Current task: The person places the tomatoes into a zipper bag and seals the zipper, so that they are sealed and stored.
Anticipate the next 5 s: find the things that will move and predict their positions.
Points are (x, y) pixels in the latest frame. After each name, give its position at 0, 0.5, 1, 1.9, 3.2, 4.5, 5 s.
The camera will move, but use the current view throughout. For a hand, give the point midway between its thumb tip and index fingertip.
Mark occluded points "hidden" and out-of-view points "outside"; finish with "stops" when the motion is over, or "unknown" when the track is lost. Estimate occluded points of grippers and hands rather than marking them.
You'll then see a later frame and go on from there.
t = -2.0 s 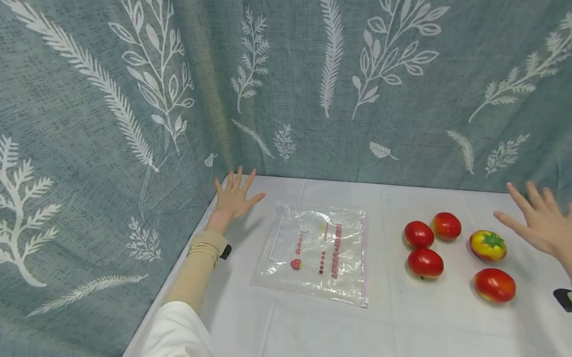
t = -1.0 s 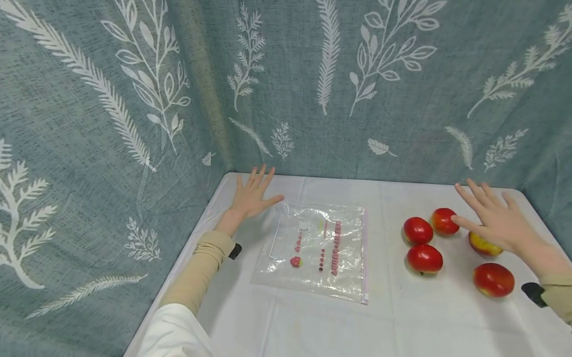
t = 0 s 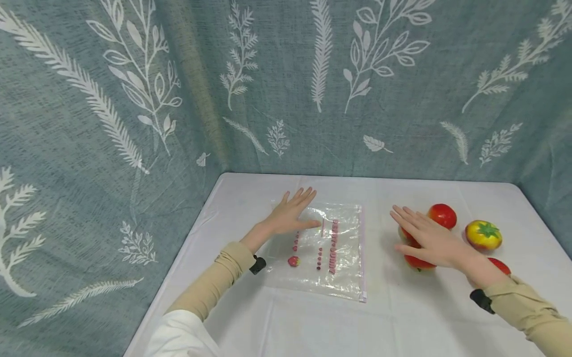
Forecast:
left hand: (306, 205) (326, 228) (337, 242) (337, 250) (331, 243) (325, 239) (326, 240)
right hand: (377, 229) (363, 254) (355, 265) (350, 266) unknown

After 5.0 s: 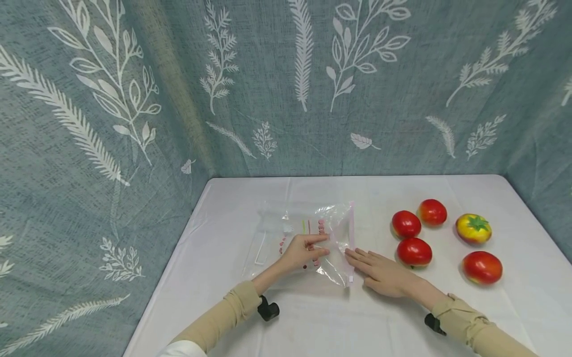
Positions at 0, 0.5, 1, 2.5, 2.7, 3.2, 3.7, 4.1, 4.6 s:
right hand: (340, 265) (342, 260) (350, 247) (401, 231) (406, 233) (405, 242) (403, 246) stops

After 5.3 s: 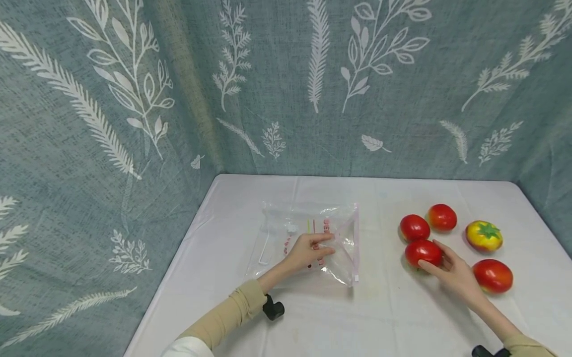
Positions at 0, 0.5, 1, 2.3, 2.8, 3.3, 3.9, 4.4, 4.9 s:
red tomato: (423, 254) (420, 251) (417, 249) (393, 248) (384, 245) (371, 246) (358, 247) (349, 250) (341, 248)

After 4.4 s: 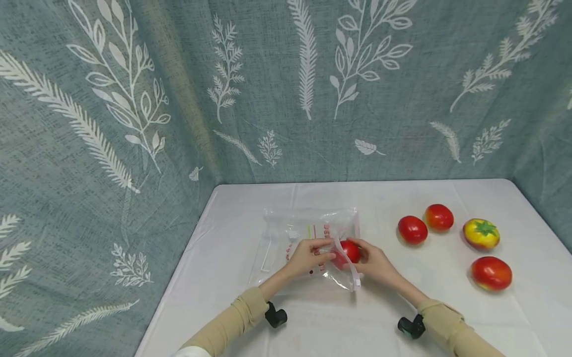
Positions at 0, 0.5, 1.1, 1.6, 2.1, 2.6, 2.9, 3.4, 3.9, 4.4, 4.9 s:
red tomato: (347, 253) (339, 251) (331, 252) stops
right hand: (332, 249) (327, 247) (321, 248) (325, 244) (340, 240) (354, 235) (361, 232) (370, 227) (382, 221) (397, 219) unknown

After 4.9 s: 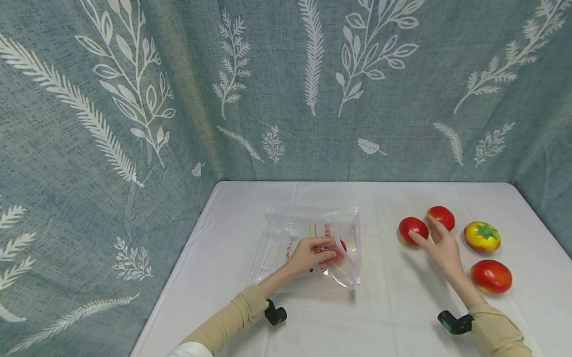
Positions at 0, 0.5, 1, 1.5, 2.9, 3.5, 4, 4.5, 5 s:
red tomato: (413, 231) (413, 231) (413, 231) (414, 231) (409, 225) (406, 223) (396, 227) (387, 230) (377, 237)

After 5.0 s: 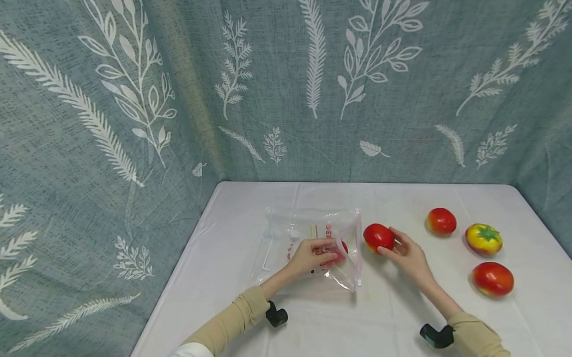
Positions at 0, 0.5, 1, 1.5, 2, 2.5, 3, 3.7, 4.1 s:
red tomato: (379, 238) (373, 243) (367, 247) (362, 248) (358, 248) (354, 248) (348, 249) (339, 247) (334, 246)
right hand: (371, 235) (364, 239) (358, 243) (353, 244) (348, 245) (344, 246) (337, 247) (329, 244) (326, 243)

